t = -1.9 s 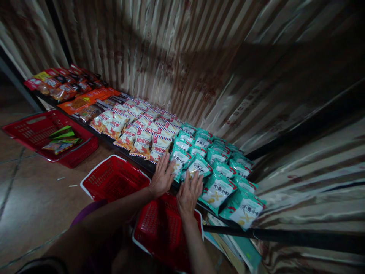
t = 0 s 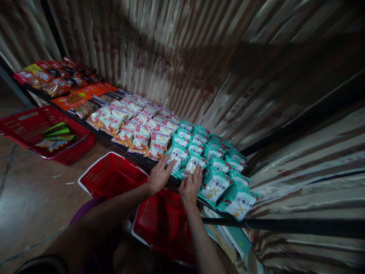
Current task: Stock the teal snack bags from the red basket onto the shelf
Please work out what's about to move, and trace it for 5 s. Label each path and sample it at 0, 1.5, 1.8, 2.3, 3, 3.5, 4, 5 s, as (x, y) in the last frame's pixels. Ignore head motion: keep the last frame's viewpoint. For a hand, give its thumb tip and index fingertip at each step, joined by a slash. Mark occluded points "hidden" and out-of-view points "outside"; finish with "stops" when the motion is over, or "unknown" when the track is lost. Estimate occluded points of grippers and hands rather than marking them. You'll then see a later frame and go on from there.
left hand: (169, 170)/(176, 161) (152, 157)/(155, 145) (152, 155)/(156, 145) (153, 155)/(156, 144) (145, 148)/(147, 138) (145, 145)/(144, 135) (151, 150)/(150, 139) (156, 154)/(157, 142)
right hand: (187, 178)/(184, 173) (160, 165)/(161, 152) (159, 160)/(160, 151) (158, 163)/(159, 152) (164, 176)/(162, 161) (164, 177)/(163, 164) (162, 171)/(163, 158) (165, 165)/(173, 155)

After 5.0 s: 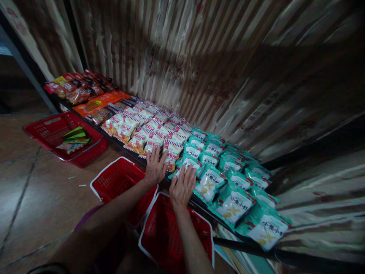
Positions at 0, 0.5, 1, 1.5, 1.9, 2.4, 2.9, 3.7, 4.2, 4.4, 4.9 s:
left hand: (166, 163)/(167, 151) (169, 165)/(169, 151) (175, 177)/(182, 166) (178, 180)/(185, 168) (180, 180)/(186, 169) (180, 182)/(188, 170) (182, 183)/(187, 170) (185, 185)/(189, 171) stops
right hand: (175, 176)/(184, 166) (176, 176)/(184, 166) (180, 179)/(188, 168) (181, 177)/(188, 166) (184, 181)/(191, 170) (200, 190)/(213, 180) (199, 187)/(209, 177) (199, 188)/(211, 179) (198, 188)/(211, 180) (197, 189)/(210, 181) (200, 198)/(212, 188)

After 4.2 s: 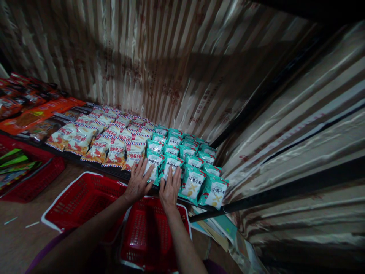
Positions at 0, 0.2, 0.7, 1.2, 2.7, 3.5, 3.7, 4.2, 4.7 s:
left hand: (153, 181)/(154, 166) (153, 180)/(154, 166) (153, 180)/(155, 166) (163, 191)/(171, 177) (148, 180)/(150, 167) (149, 180)/(154, 167) (150, 180)/(154, 167) (153, 182)/(154, 167) (152, 186)/(156, 171)
right hand: (163, 178)/(172, 167) (163, 179)/(171, 168) (166, 186)/(172, 173) (184, 197)/(194, 186) (152, 181)/(155, 169) (164, 184)/(167, 172) stops

